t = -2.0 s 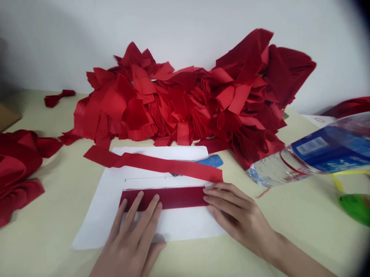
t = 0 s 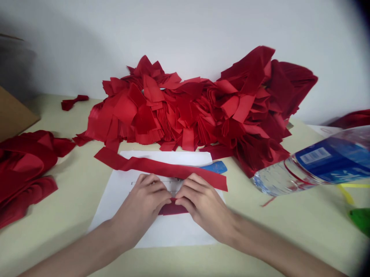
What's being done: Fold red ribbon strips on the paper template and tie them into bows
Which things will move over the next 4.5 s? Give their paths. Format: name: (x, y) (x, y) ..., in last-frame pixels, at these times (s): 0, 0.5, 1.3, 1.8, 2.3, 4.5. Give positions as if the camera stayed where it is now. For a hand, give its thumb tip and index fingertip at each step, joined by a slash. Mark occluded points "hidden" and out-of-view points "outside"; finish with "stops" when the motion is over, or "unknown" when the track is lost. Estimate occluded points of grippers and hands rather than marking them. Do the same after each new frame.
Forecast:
dark red velvet ribbon loop: (173, 207) (178, 213) (181, 218) (180, 217) (180, 217) (177, 218)
left hand: (170, 195)/(170, 205) (175, 235)/(177, 230) (177, 218)/(180, 226) (172, 211)/(173, 220) (171, 211)/(171, 222) unknown
right hand: (178, 197)/(178, 204) (195, 237)/(195, 208) (188, 214)/(184, 222) (186, 212)/(187, 209) (190, 214)/(184, 216) (183, 212)/(185, 216)

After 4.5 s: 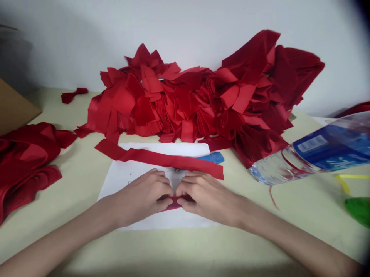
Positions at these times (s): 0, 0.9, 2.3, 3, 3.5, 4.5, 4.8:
dark red velvet ribbon loop: (175, 204) (175, 202) (172, 202) (171, 193) (171, 187) stops
right hand: (180, 199)/(182, 202) (180, 197)/(185, 199) (178, 200)/(182, 202) (198, 210)/(209, 221) (199, 194)/(197, 194) stops

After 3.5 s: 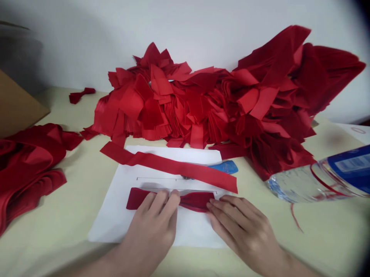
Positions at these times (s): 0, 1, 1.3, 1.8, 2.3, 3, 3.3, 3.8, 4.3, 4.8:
dark red velvet ribbon loop: (180, 201) (179, 198) (179, 198) (183, 198) (181, 197) (184, 205) (184, 209) (179, 204) (172, 201) (178, 202)
thin red thread: (295, 217) (295, 217) (295, 217) (295, 217) (295, 217) (293, 220) (242, 216) (208, 205) (196, 201) (201, 201)
plastic water bottle with blue label: (341, 173) (341, 173) (341, 173) (341, 173) (341, 173) (365, 171) outside (358, 195) (351, 193) (346, 191)
left hand: (167, 206)/(175, 203) (169, 198)/(178, 195) (173, 194)/(180, 200) (172, 197)/(178, 200) (175, 197)/(181, 200) (183, 204)/(183, 211) (187, 205)/(193, 205) (181, 196)/(187, 202) (173, 195)/(178, 193) (180, 199)/(185, 198)
right hand: (212, 212)/(209, 210) (211, 211)/(206, 209) (211, 211)/(206, 208) (210, 213)/(206, 210) (311, 226)/(292, 218) (301, 225)/(295, 226) (247, 214)/(244, 221) (196, 201)/(196, 204) (203, 199)/(199, 194) (201, 202)/(201, 213)

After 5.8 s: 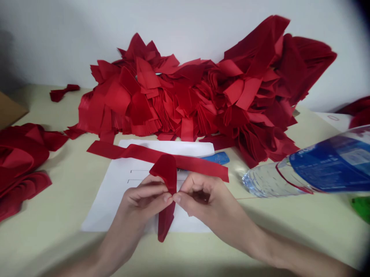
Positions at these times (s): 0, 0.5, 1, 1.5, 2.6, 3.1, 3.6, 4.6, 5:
dark red velvet ribbon loop: (171, 197) (171, 197) (173, 201) (170, 196) (173, 197) (175, 193) (173, 197) (173, 204) (173, 207)
thin red thread: (246, 198) (245, 197) (243, 197) (253, 195) (254, 198) (248, 197) (251, 198) (252, 195) (254, 197)
left hand: (174, 193)/(166, 209) (171, 202)/(169, 201) (173, 206)/(172, 208) (174, 192)/(176, 198) (173, 191)/(171, 197) (172, 196)/(172, 190) (173, 196)/(177, 194) (170, 200)/(170, 202) (172, 202)/(166, 200)
right hand: (174, 193)/(184, 204) (177, 198)/(183, 208) (177, 204)/(187, 211) (178, 192)/(178, 191) (175, 194)/(185, 208) (175, 189)/(180, 199) (175, 192)/(181, 201) (174, 201)/(179, 194) (172, 205)/(175, 207)

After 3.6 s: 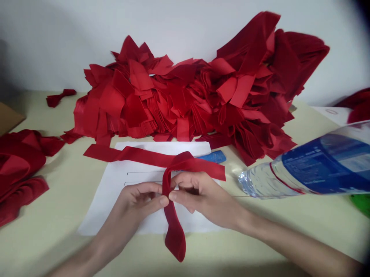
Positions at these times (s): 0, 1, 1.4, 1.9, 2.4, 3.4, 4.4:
dark red velvet ribbon loop: (168, 198) (167, 204) (167, 208) (167, 198) (168, 203) (168, 210) (169, 202)
thin red thread: (242, 196) (241, 194) (243, 196) (242, 197) (252, 198) (258, 199) (246, 197)
left hand: (168, 197)/(172, 194) (164, 201)/(165, 203) (166, 203)/(161, 201) (172, 208)/(167, 206) (170, 202)/(178, 195) (171, 213)/(174, 208) (169, 203)/(170, 205)
right hand: (168, 193)/(174, 201) (167, 202)/(173, 195) (165, 206)/(168, 208) (168, 194)/(175, 205) (173, 196)/(175, 201) (170, 207)/(176, 208) (167, 202)/(172, 205)

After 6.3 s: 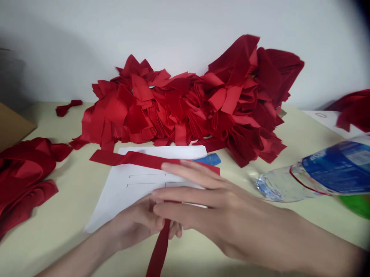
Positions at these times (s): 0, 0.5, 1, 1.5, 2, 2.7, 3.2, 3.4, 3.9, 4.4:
dark red velvet ribbon loop: (165, 228) (169, 232) (177, 197) (172, 197) (172, 201) (173, 201) (164, 197) (168, 200) (176, 198) (174, 199)
left hand: (169, 226)/(171, 226) (171, 226)/(177, 240) (161, 193)/(164, 187) (159, 188)/(163, 180) (168, 202)/(176, 202) (161, 205)/(167, 214) (165, 194)/(170, 200) (169, 199)/(177, 202) (168, 203)/(169, 207) (161, 208)/(173, 203)
right hand: (204, 208)/(172, 218) (175, 231)/(169, 237) (185, 196)/(185, 197) (178, 197)/(178, 198) (176, 203)/(174, 204) (170, 205)/(172, 204) unknown

